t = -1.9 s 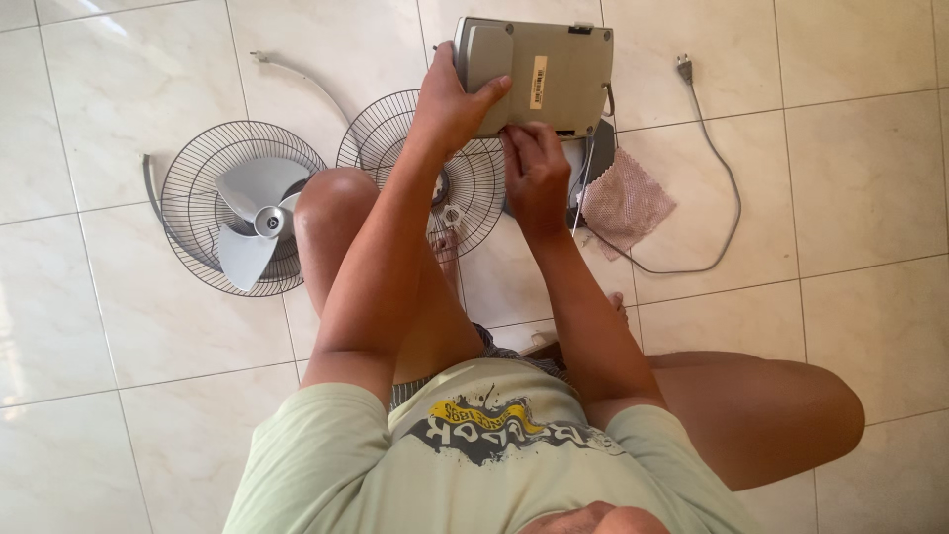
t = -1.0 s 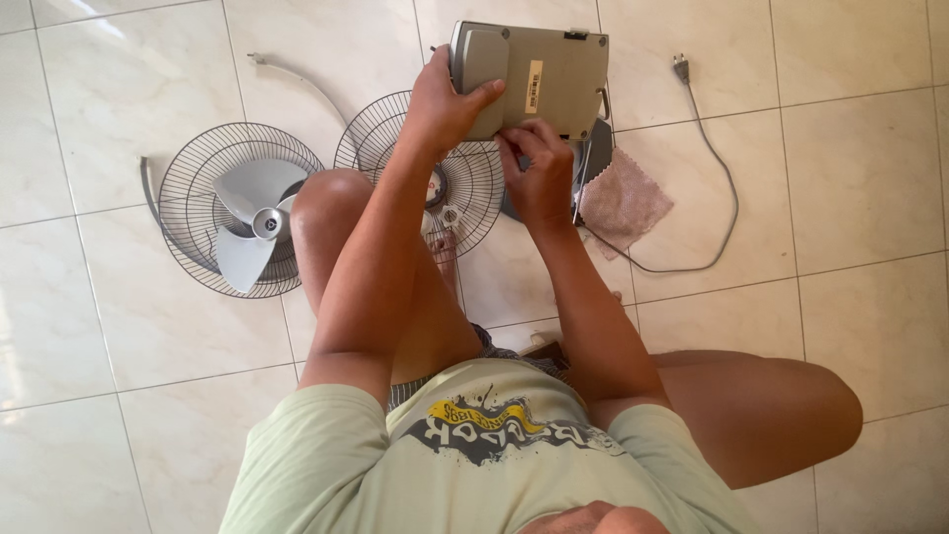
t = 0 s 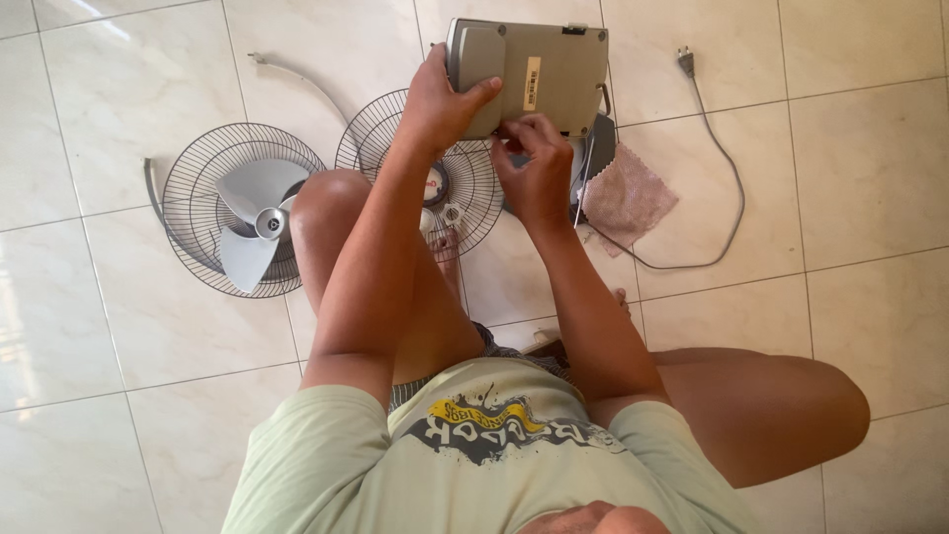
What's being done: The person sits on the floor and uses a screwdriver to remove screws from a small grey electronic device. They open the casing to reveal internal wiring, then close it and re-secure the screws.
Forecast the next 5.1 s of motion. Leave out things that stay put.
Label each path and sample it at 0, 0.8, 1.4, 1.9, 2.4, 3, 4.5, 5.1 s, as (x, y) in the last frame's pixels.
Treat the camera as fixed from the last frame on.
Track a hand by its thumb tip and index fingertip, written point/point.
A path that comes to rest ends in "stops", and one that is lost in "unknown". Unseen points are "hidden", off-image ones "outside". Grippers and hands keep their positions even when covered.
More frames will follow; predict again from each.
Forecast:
grey fan body casing: (528, 80) (530, 80) (517, 102) (514, 99) (520, 102) (517, 82) (521, 102) (522, 101)
left hand: (498, 81)/(467, 65) (500, 80)/(468, 64) (488, 81)/(464, 69) (496, 71)/(470, 55) (499, 78)/(472, 58) (486, 75)/(456, 52) (497, 108)/(460, 62) (499, 109)/(461, 63)
right hand: (494, 140)/(500, 129) (497, 135)/(500, 131) (604, 205)/(606, 211) (589, 256)/(613, 234) (582, 242)/(592, 244) (592, 237)/(595, 240) (517, 50)/(519, 42) (502, 55)/(502, 51)

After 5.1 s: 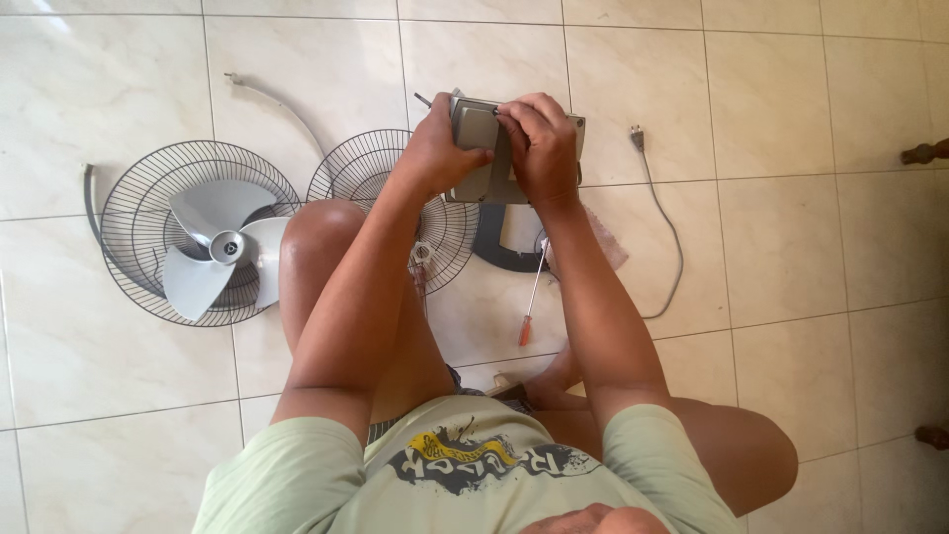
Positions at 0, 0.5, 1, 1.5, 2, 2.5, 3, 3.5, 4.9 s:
right hand: (503, 111)/(503, 107) (511, 123)/(502, 112) (511, 130)/(499, 110) (501, 117)/(504, 112) (507, 125)/(506, 117) (510, 124)/(506, 117) (515, 132)/(503, 110) (512, 126)/(503, 112) (515, 133)/(499, 110)

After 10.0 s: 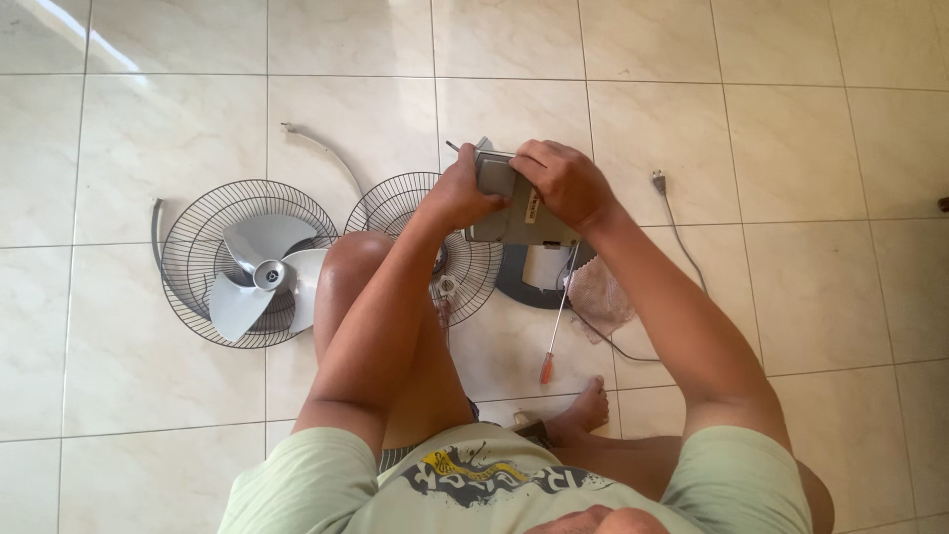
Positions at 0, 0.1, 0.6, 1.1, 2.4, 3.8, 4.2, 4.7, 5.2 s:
right hand: (528, 172)/(516, 161) (533, 173)/(518, 162) (525, 168)/(519, 162) (519, 165)/(518, 161) (520, 163)/(519, 162) (516, 161)/(517, 161) (525, 166)/(519, 161) (518, 162)/(525, 166) (640, 218)/(633, 220)

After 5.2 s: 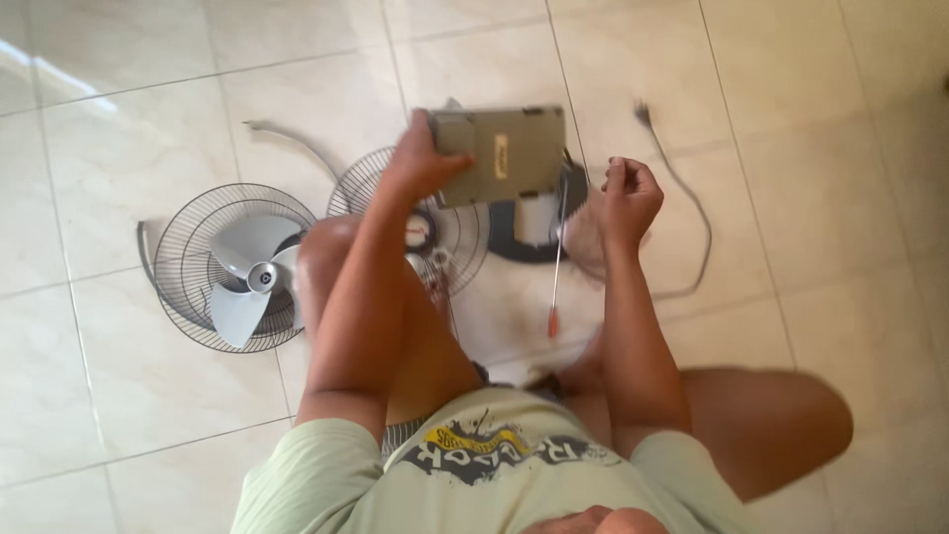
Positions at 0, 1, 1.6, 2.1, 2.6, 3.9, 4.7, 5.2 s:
small metal screw: hidden hidden hidden hidden (564, 181) (535, 182) stops
right hand: (616, 162)/(609, 165) (568, 271)/(571, 269) (562, 271)/(564, 278) (584, 277)/(586, 278) (563, 185)/(566, 180) (537, 186)/(539, 178) stops

